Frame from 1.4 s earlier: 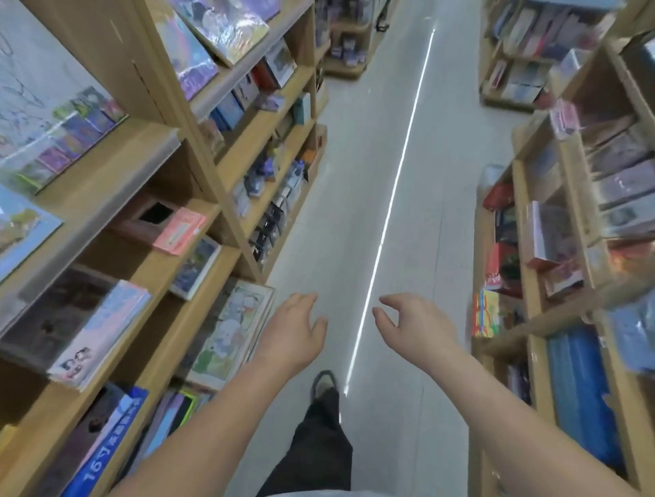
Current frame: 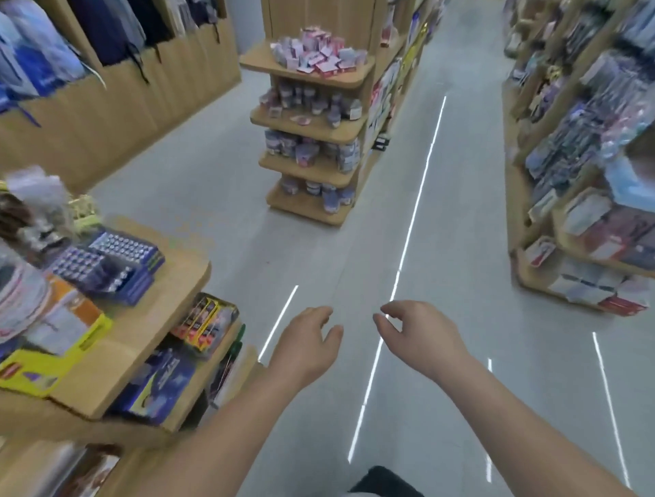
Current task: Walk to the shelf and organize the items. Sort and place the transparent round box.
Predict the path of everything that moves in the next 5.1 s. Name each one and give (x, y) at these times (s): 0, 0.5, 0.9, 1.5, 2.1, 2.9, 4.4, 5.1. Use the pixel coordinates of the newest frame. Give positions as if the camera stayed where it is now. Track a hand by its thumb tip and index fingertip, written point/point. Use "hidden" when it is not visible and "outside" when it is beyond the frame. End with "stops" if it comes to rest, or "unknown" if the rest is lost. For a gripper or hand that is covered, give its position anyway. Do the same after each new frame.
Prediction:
round clear tub of colored clips with white label: hidden hidden hidden (343, 26) (341, 29) outside (271, 33) (273, 36)
round clear tub of silver clips: hidden hidden hidden (308, 21) (312, 34) (298, 5) (263, 36) (267, 38)
left hand: (339, 326)/(329, 310) (317, 138)/(313, 140) (302, 67)/(302, 73) (296, 37)/(297, 34) (314, 45)/(313, 36) (304, 6)/(299, 5) (264, 36)/(265, 28) (296, 16)/(300, 12)
right hand: (378, 313)/(380, 307) (339, 122)/(343, 134) (314, 60)/(319, 67) (311, 24)/(311, 27) (337, 37)/(341, 37) (317, 7)/outside (266, 29)/(272, 33) (300, 15)/(304, 19)

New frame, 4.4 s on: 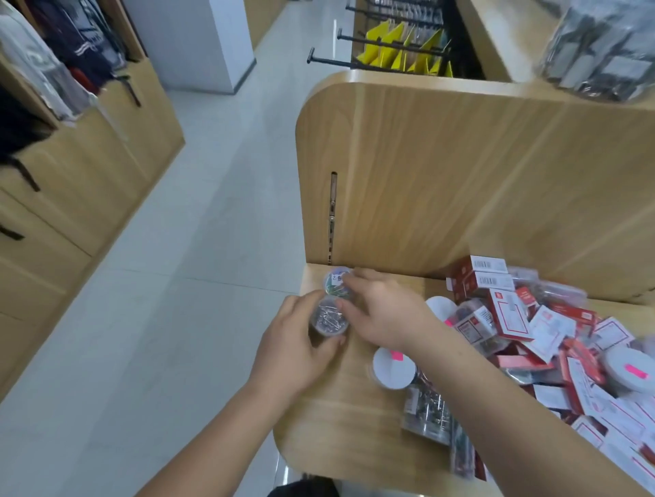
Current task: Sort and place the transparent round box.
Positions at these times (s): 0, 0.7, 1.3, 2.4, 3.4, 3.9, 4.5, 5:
white-lidded round tub with pink sticker: (633, 369) (633, 369) (631, 370) (328, 366) (332, 346) (343, 353) (346, 360) (346, 360)
round clear tub of pastel clips with pink sticker: outside outside outside (422, 332) (358, 386) (362, 394) stops
round clear tub of silver pins: hidden hidden hidden hidden hidden hidden (387, 291) (343, 346)
round clear tub of metal pins: (490, 397) (490, 397) (490, 397) (490, 397) (490, 397) (481, 394) (471, 390) (423, 330)
left hand: (343, 336)/(331, 295) (532, 364)/(539, 340) outside/(645, 372) (360, 389)/(338, 350) (309, 380)/(326, 354) (365, 375)/(372, 365) (402, 307)/(389, 269) (337, 333)/(330, 325)
right hand: (338, 300)/(343, 284) (537, 345)/(535, 336) outside (420, 366)/(418, 313) (356, 412)/(357, 366) (405, 407)/(410, 384) (469, 412)/(482, 394) (415, 343)/(414, 314)

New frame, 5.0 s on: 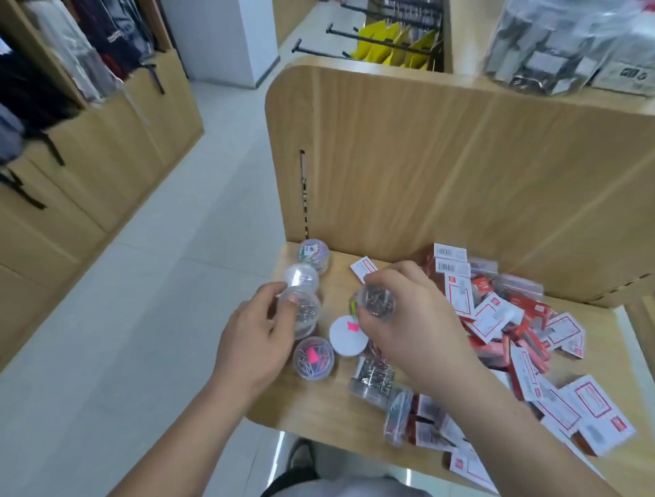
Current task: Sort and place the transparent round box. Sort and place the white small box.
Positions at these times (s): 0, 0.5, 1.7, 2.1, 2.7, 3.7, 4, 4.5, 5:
round clear tub of metal pins: (375, 302) (350, 287) stops
small flat white box with red border: hidden hidden (530, 306) outside (600, 335) hidden hidden hidden hidden
wide white and red box: (598, 413) (598, 413) (598, 413) (598, 413) (610, 416) (613, 324) stops
large white and red box: (555, 465) (555, 465) (555, 465) (555, 465) (555, 465) (555, 465) (557, 466) (587, 494) (626, 395)
left hand: (291, 294)/(290, 290) (294, 294)/(289, 274) (493, 276)/(513, 302) (551, 299)/(566, 302) (636, 425)/(621, 397) (553, 400)/(560, 394) outside/(555, 478) outside/(599, 493) (556, 488)/(556, 443)
right hand: (362, 310)/(365, 285) (335, 288)/(343, 264) (551, 306)/(545, 284) outside (622, 339)/(616, 333) outside (577, 445)/(580, 444) (597, 477)/(614, 496) outside/(654, 399)

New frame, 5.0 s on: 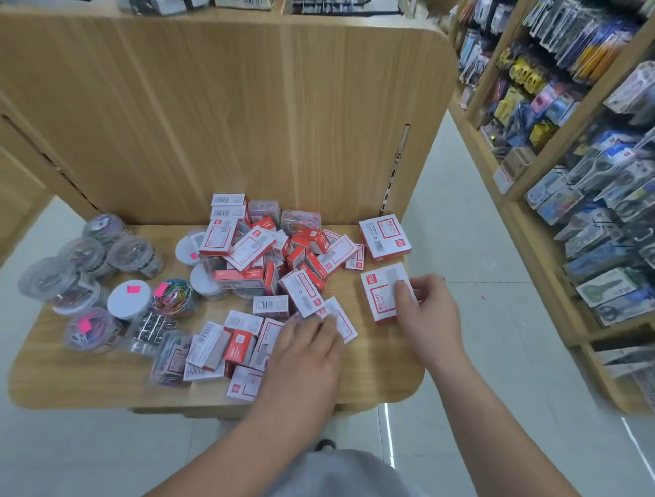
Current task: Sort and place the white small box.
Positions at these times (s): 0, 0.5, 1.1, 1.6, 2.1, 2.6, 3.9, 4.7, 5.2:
white-lidded round tub with pink sticker: (130, 299) (130, 299) (130, 299) (130, 299) (130, 299) (130, 299) (130, 299) (42, 331) (38, 333)
round clear tub of bright multicolored clips: (174, 297) (174, 297) (174, 297) (174, 297) (174, 297) (174, 297) (174, 297) (174, 293) (151, 341)
clear rectangular case of metal clips: (149, 333) (149, 333) (149, 333) (149, 333) (149, 333) (149, 333) (115, 324) (80, 291) (80, 291)
flat white box with red border: (339, 320) (378, 343) hidden hidden (390, 339) stops
flat white box with red border: (303, 293) (327, 329) (326, 330) (328, 320) hidden hidden (340, 326) stops
small white and red box: (208, 344) (208, 344) (208, 344) (208, 344) (202, 329) (170, 339) hidden (27, 373) (57, 373)
left hand: (327, 384)/(331, 346) (367, 401)/(380, 370) (252, 416)/(250, 391) (267, 390)/(259, 372) (203, 346)/(197, 325) (172, 355)/(138, 331) (112, 350)/(100, 297) outside (62, 379)/(58, 355)
right hand: (401, 282)/(405, 287) (395, 324)/(398, 313) (314, 337)/(327, 325) (311, 334)/(324, 320) (269, 334)/(267, 331) (194, 329)/(182, 308) (154, 376)/(167, 314) (152, 301)/(161, 274) (106, 367)/(131, 325)

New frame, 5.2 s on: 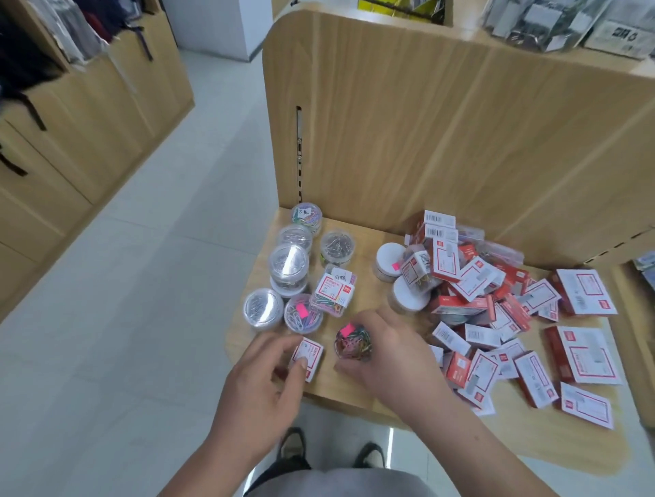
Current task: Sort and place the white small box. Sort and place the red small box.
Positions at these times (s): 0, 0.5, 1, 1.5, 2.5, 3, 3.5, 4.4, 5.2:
clear rectangular case with red-white label: (417, 266) (415, 271) (411, 266) (339, 239) (338, 224) stops
white-lidded round tub with pink sticker: (391, 259) (391, 259) (391, 259) (391, 259) (397, 266) (300, 234) (298, 251) (298, 242) (292, 243)
round tub with plain white lid: (410, 294) (412, 293) (413, 293) (414, 292) (412, 292) (406, 294) (397, 294) (365, 269) (365, 269)
left hand: (303, 364)/(312, 343) (423, 294)/(427, 250) (435, 291)/(427, 238) (363, 253)/(339, 221) (389, 266)/(399, 254) (317, 249)/(303, 218) (312, 268)/(299, 241) (324, 272)/(317, 248) (453, 280)/(452, 255)
right hand: (336, 361)/(351, 325) (445, 303)/(447, 290) (461, 306)/(459, 297) (413, 290)/(418, 280) (419, 302)/(418, 283) (415, 298)/(405, 273) (413, 291)/(406, 280) (408, 282)/(416, 270) (473, 283)/(474, 271)

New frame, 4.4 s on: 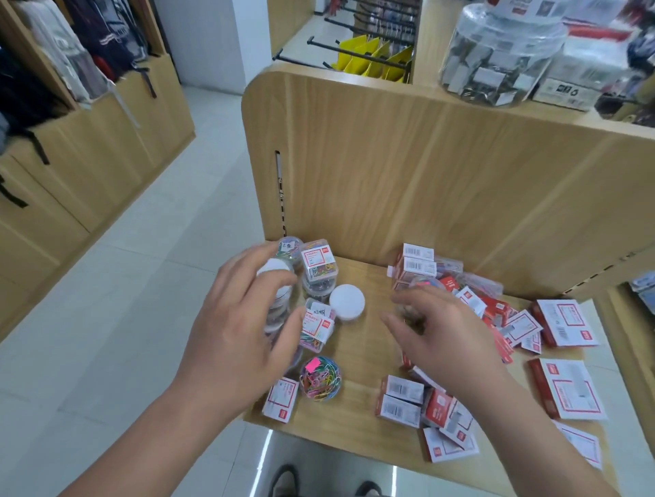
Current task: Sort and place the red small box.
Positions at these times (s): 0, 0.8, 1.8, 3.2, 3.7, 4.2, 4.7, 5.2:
round clear tub of colored clips with pink sticker: (425, 289) (429, 292) (275, 396) (272, 344) stops
round clear tub of yellow and blue clips: hidden hidden (401, 294) (318, 373) stops
small white and red box with barcode: (399, 411) (399, 411) (399, 411) (399, 411) (395, 406) (395, 399) (441, 394) (407, 422)
left hand: (296, 310)/(290, 287) (430, 315)/(428, 290) (291, 429)/(278, 384) (395, 456)/(403, 412) (412, 419)/(406, 375) (406, 405)/(407, 372) (429, 407)/(438, 371) (400, 442)/(422, 424)
right hand: (384, 317)/(393, 304) (448, 317)/(449, 306) (383, 305)/(401, 287) (432, 417)/(435, 417) (443, 449)/(454, 390) (446, 427)/(446, 399) (458, 411)/(458, 376) (409, 428)/(417, 407)

